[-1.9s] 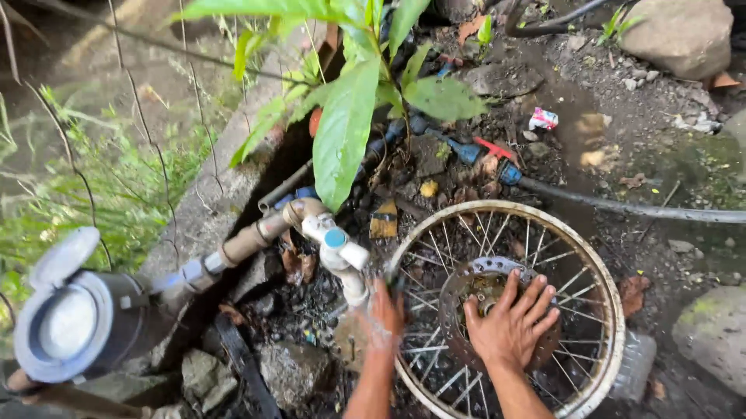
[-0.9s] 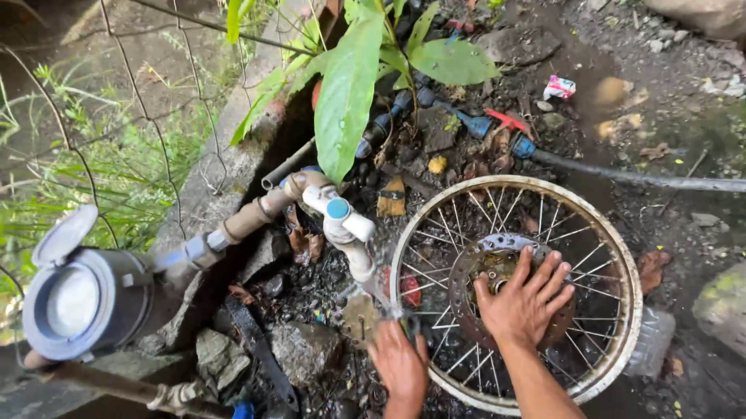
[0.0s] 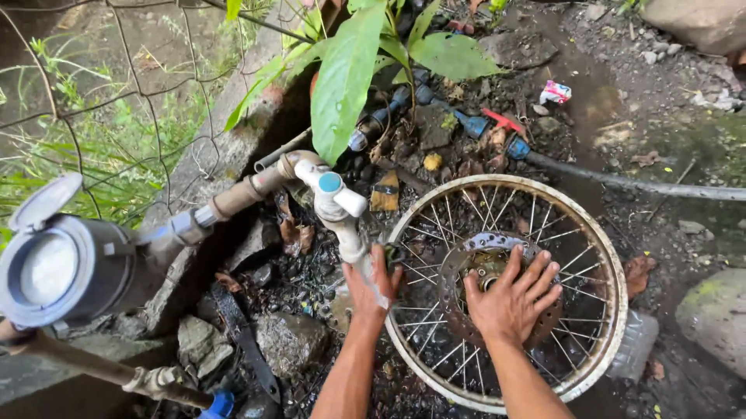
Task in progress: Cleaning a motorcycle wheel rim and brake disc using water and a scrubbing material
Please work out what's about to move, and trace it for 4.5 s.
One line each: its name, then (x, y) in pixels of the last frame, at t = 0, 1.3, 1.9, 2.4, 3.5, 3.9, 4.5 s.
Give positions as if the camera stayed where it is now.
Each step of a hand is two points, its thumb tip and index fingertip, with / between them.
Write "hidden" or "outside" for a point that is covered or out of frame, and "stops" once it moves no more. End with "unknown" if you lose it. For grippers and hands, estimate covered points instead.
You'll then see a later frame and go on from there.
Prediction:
spoked motorcycle wheel with brake disc: (505, 292) (493, 274) stops
small green scrubbing pad: (386, 255) hidden (393, 280) (387, 290) (359, 309) (367, 323) (354, 335)
left hand: (398, 268)/(379, 247) (591, 215)/(563, 194) (364, 317)/(355, 306) (371, 303)/(368, 303) (365, 332)/(357, 302) (382, 343)/(353, 328) (341, 348)/(336, 323)
right hand: (468, 275)/(523, 246) (507, 266)/(540, 235) (399, 304)/(402, 280) (388, 287)/(391, 274) (361, 289)/(366, 300) (363, 316)/(370, 308) (368, 351)/(362, 324)

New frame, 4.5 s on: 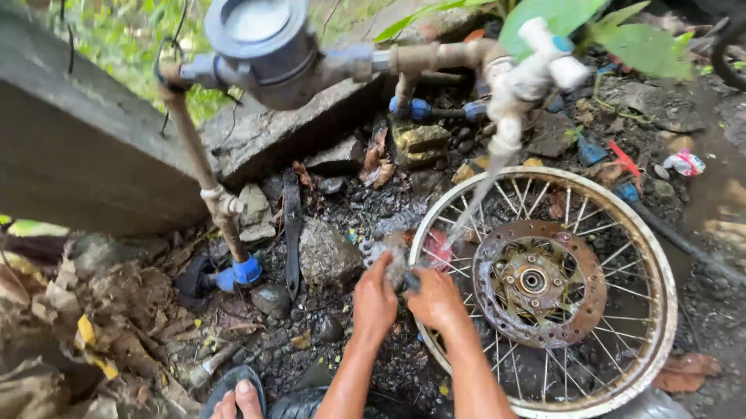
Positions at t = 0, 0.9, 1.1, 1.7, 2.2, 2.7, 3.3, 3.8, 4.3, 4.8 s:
spoked motorcycle wheel with brake disc: (542, 291) (535, 294) (535, 291) (535, 295) (539, 293) (539, 293) (539, 289) (540, 296) (557, 299) (553, 292)
small green scrubbing pad: (402, 275) (421, 238) (426, 278) (433, 245) (447, 214) (423, 268) (429, 246) (425, 304) (437, 268) (447, 251)
left hand: (386, 279)/(392, 255) (418, 262)/(418, 258) (417, 301)/(417, 303) (418, 272)/(418, 272) (434, 222)/(433, 219) (418, 278)/(419, 274) (416, 265)/(417, 266) (422, 328)/(435, 314) (438, 291)/(445, 280) (438, 273)/(439, 268)
right hand: (409, 295)/(410, 272) (499, 243)/(506, 221) (499, 242)/(509, 220) (501, 242)/(509, 223) (500, 240)/(509, 221) (500, 241)/(509, 223) (501, 242)/(510, 224) (502, 233)/(525, 229) (498, 284)/(510, 252) (493, 282)/(506, 248)

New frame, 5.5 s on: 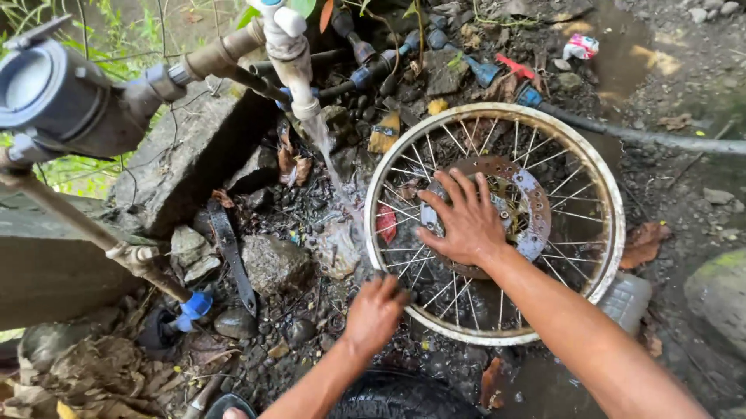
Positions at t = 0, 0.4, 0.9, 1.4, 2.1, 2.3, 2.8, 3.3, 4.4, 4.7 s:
spoked motorcycle wheel with brake disc: (494, 222) (491, 221) (499, 230) (493, 214) (488, 216) (489, 214) (491, 216) (492, 207) (487, 205) (486, 204)
small green scrubbing pad: (394, 286) (374, 234) (376, 237) (382, 259) (362, 209) (386, 268) (386, 268) (368, 208) (393, 246) (361, 212)
left hand: (395, 293)/(398, 293) (378, 256)/(380, 254) (380, 249)/(379, 248) (381, 275)/(384, 267) (362, 231)/(365, 231) (384, 283)/(389, 278) (387, 281)/(391, 279) (375, 223)/(373, 223) (401, 271)/(400, 275) (369, 232)/(371, 232)
right hand: (415, 231)/(420, 195) (414, 230)/(419, 195) (439, 205)/(458, 167) (449, 180)/(481, 151) (442, 180)/(476, 153) (443, 181)/(477, 153) (444, 180)/(479, 151) (449, 167)/(494, 148) stops

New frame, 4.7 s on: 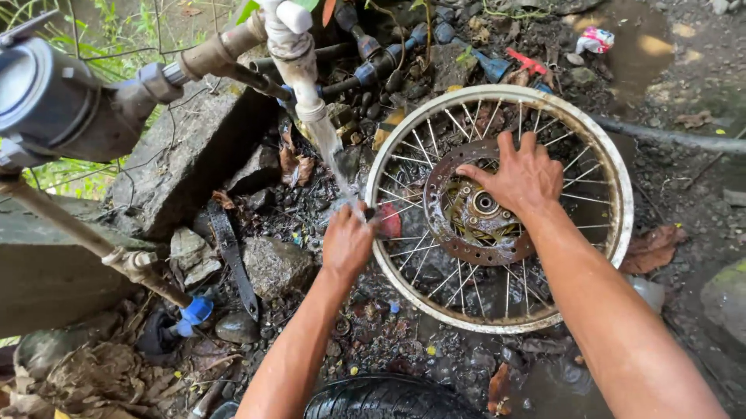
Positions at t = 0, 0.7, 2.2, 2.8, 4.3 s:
spoked motorcycle wheel with brake disc: (498, 207) (501, 205) (494, 225) (491, 225) (497, 204)
small green scrubbing pad: (367, 213) (378, 227) (371, 242) (380, 280) (371, 206)
left hand: (375, 233)/(377, 234) (377, 238)/(381, 234) (378, 258)/(381, 257) (373, 294)/(388, 290) (369, 222)/(372, 222)
right hand: (461, 168)/(506, 149) (463, 163)/(511, 148) (499, 192)/(538, 192) (496, 189)/(536, 192) (498, 168)/(531, 175)

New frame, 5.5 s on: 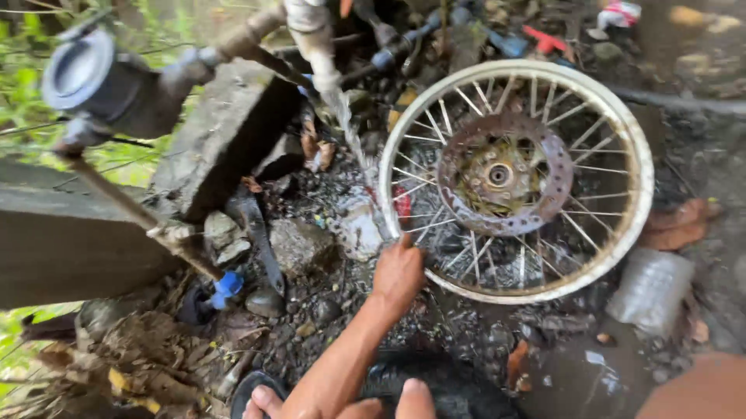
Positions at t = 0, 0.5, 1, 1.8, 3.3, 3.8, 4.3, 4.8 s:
small green scrubbing pad: (409, 242) (383, 200) (387, 220) (387, 194) (387, 202) (385, 208) (390, 204) (389, 201)
left hand: (415, 271)/(419, 267) (388, 218)/(393, 212) (393, 240)/(394, 242) (384, 207)/(388, 202) (393, 220)/(393, 221) (393, 226)/(397, 227) (405, 232)/(409, 231) (400, 226)/(407, 222)

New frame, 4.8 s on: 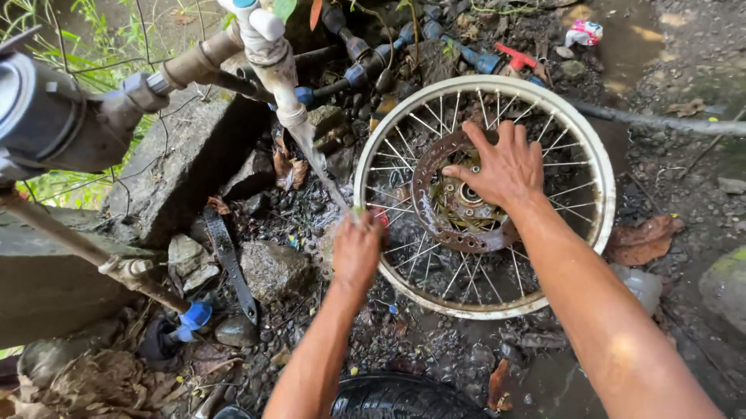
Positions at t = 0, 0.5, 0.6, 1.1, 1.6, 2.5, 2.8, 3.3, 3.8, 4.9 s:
spoked motorcycle wheel with brake disc: (483, 196) (488, 173) (477, 182) (474, 194) (471, 195) (473, 188) (473, 190) (473, 188) (473, 192) (478, 155)
small green scrubbing pad: (361, 215) (365, 217) (353, 200) (348, 193) (347, 194) (379, 250) (349, 208) (359, 219) (371, 249) (351, 183)
left hand: (373, 241)/(380, 236) (376, 239)/(383, 239) (366, 223)/(372, 223) (357, 217)/(362, 215) (357, 217)/(362, 214) (385, 268)/(389, 266) (366, 229)/(371, 227) (353, 231)/(363, 233) (374, 264)/(384, 259) (366, 214)/(368, 209)
right hand: (447, 173)/(468, 133) (472, 130)/(508, 116) (473, 144)/(512, 129) (476, 155)/(512, 150) (473, 157)/(506, 153) (475, 158)/(511, 150) (473, 158)/(509, 154) (472, 157)/(508, 153) (474, 157)/(508, 151) (489, 140)/(521, 148)

